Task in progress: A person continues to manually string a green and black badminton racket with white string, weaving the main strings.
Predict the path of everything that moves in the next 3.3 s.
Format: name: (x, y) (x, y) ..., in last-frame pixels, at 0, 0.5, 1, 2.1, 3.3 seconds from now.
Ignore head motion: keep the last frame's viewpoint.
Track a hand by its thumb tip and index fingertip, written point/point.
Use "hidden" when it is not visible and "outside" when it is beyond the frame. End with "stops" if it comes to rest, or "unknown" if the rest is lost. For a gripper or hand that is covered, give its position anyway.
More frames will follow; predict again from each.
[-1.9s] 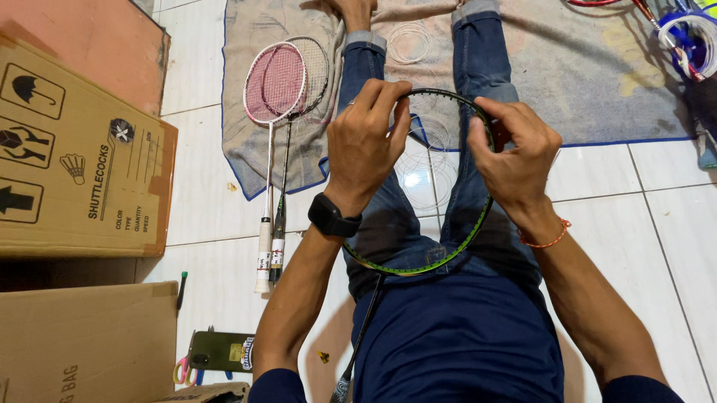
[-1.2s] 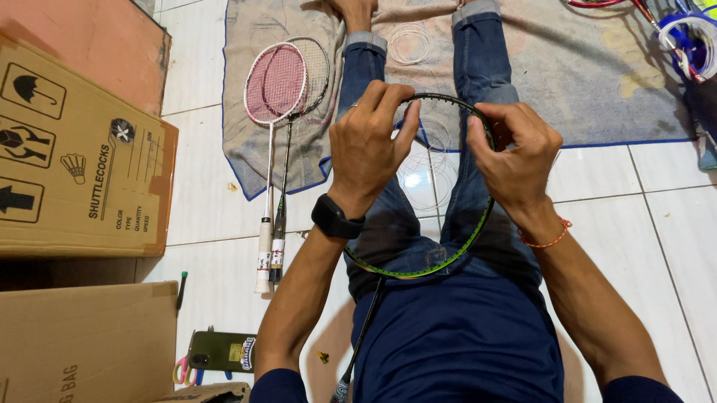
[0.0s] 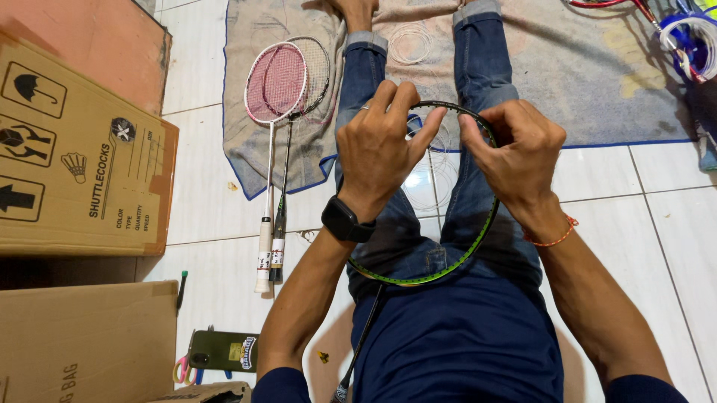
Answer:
green and black badminton racket: (394, 281) (394, 282) (395, 280) (392, 290) (377, 283)
white racket string: (436, 166) (436, 166) (437, 166) (438, 158) (431, 148)
left hand: (443, 108)/(413, 107) (442, 111)/(413, 109) (456, 111)/(410, 108) (459, 121)/(416, 108) (434, 114)/(386, 110)
right hand: (464, 111)/(480, 122) (464, 114)/(481, 124) (471, 113)/(478, 126) (456, 84)/(462, 109) (457, 150)/(446, 153)

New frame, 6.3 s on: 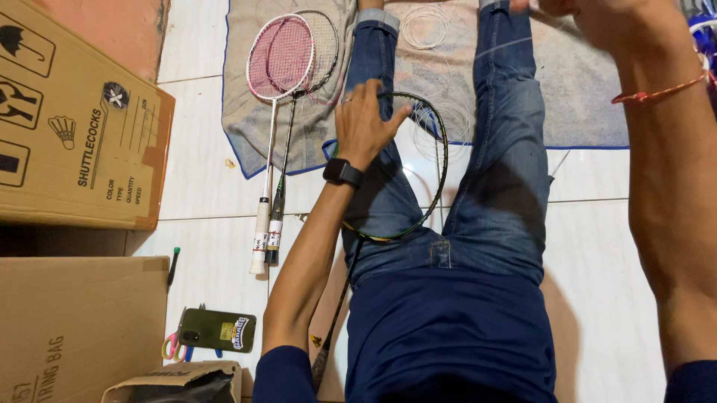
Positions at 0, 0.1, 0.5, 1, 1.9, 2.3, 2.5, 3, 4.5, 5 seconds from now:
white racket string: hidden (440, 126) (436, 126) (457, 134) (440, 147) (460, 149) (454, 145) (446, 147) (436, 142) (438, 141)
left hand: (409, 104)/(379, 85) (411, 98)/(379, 63) (416, 31)/(430, 31) (466, 19)/(464, 13) (425, 38)/outside (469, 57)/(463, 23) (389, 40)/outside (396, 47)/(388, 8) (418, 33)/(412, 18) (384, 107)/(390, 95)

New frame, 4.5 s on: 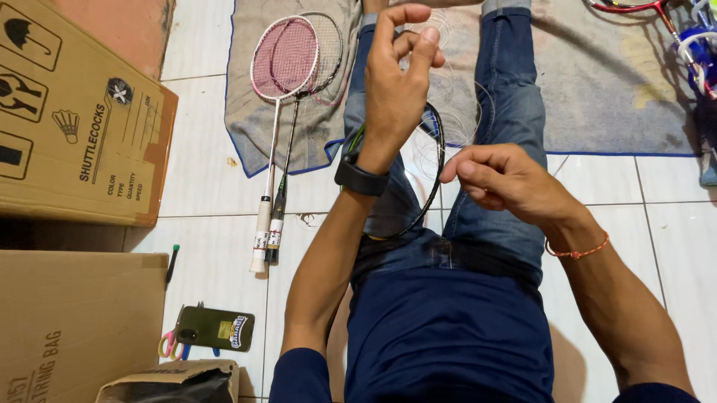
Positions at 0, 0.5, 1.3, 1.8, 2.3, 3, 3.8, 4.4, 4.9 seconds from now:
green and black badminton racket: (373, 237) (371, 239) (392, 252) (389, 255) (392, 258) stops
left hand: (432, 33)/(426, 18) (390, 107)/(396, 96) (422, 96)/(428, 74) (423, 97)/(421, 82) (425, 96)/(427, 86) (442, 96)/(429, 88) (450, 95)/(428, 88) (459, 98)/(428, 90) (459, 96)/(425, 95)
right hand: (462, 164)/(445, 177) (498, 105)/(498, 90) (483, 116)/(490, 110) (481, 114)/(487, 116) (489, 117)/(493, 118) (485, 108)/(495, 122) (483, 104)/(495, 127) (477, 102)/(498, 129) (504, 94)/(493, 101)

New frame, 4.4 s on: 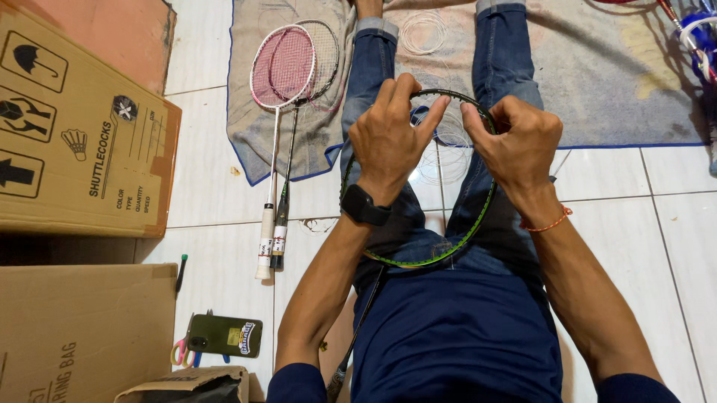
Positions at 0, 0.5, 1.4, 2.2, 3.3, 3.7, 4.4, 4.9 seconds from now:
right hand: (469, 102)/(491, 128) (494, 93)/(484, 101) (487, 65)/(491, 61) (485, 68)/(489, 64) (484, 73)/(487, 70) (477, 80)/(484, 69) (485, 80)/(498, 73) (483, 82)/(495, 75)

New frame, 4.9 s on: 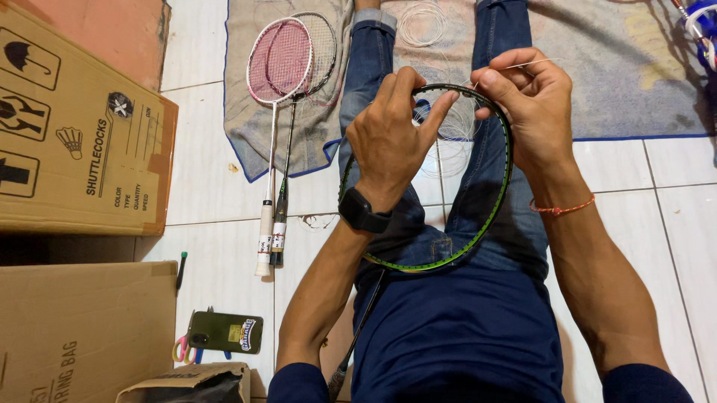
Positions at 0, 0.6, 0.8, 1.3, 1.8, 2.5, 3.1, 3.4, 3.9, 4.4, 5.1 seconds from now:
green and black badminton racket: (392, 268) (390, 267) (401, 240) (412, 170) (440, 198) (445, 204) (437, 196) (406, 179) (426, 187) (422, 184) (383, 170)
white racket string: (451, 138) (443, 138) (446, 134) (435, 134) (433, 139) (432, 141) (431, 140) (428, 139) stops
left hand: (454, 94)/(417, 93) (423, 115)/(415, 89) (388, 188)/(391, 177) (421, 177)/(428, 202) (454, 215)/(452, 239) (451, 220)/(451, 250) (446, 209)/(447, 232) (417, 192)/(416, 210) (429, 231)/(426, 238) (431, 246)/(429, 250) (379, 171)/(399, 201)
right hand: (481, 74)/(494, 67) (466, 102)/(465, 89) (488, 82)/(487, 67) (480, 122)/(472, 116) (474, 177)/(469, 168) (473, 186)/(471, 175) (466, 176)/(461, 179) (472, 179)/(452, 167) (451, 169)/(436, 185) (452, 216)/(444, 217) (426, 214)/(427, 214)

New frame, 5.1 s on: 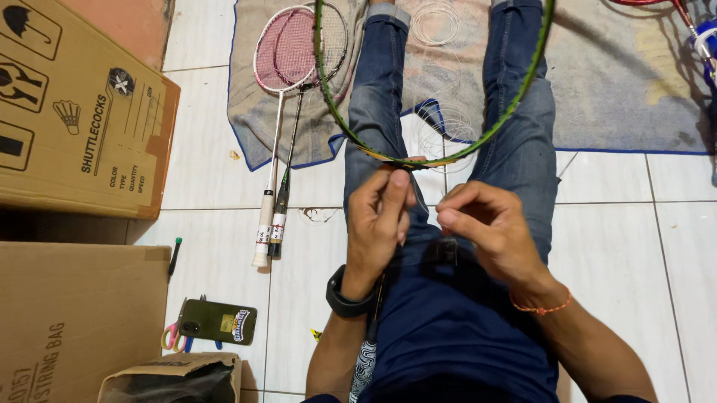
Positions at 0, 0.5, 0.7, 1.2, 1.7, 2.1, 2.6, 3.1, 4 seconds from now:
green and black badminton racket: (406, 165) (434, 173) (433, 173) (433, 176) (435, 176) (435, 178) (437, 177) (434, 174) (444, 186)
left hand: (402, 166)/(419, 197) (421, 178)/(433, 212) (420, 178)/(430, 214) (419, 180)/(430, 216) (419, 181)/(432, 213) (425, 179)/(446, 196) (425, 185)/(445, 192) (422, 182)/(444, 190) (446, 200)/(443, 174)
right hand: (442, 213)/(443, 213) (446, 212)/(446, 211) (445, 211)/(448, 209) (445, 210)/(447, 207) (444, 203)/(446, 203) (440, 199)/(441, 193) (448, 193)/(445, 192) (449, 189)/(447, 191) (465, 184)/(452, 178)

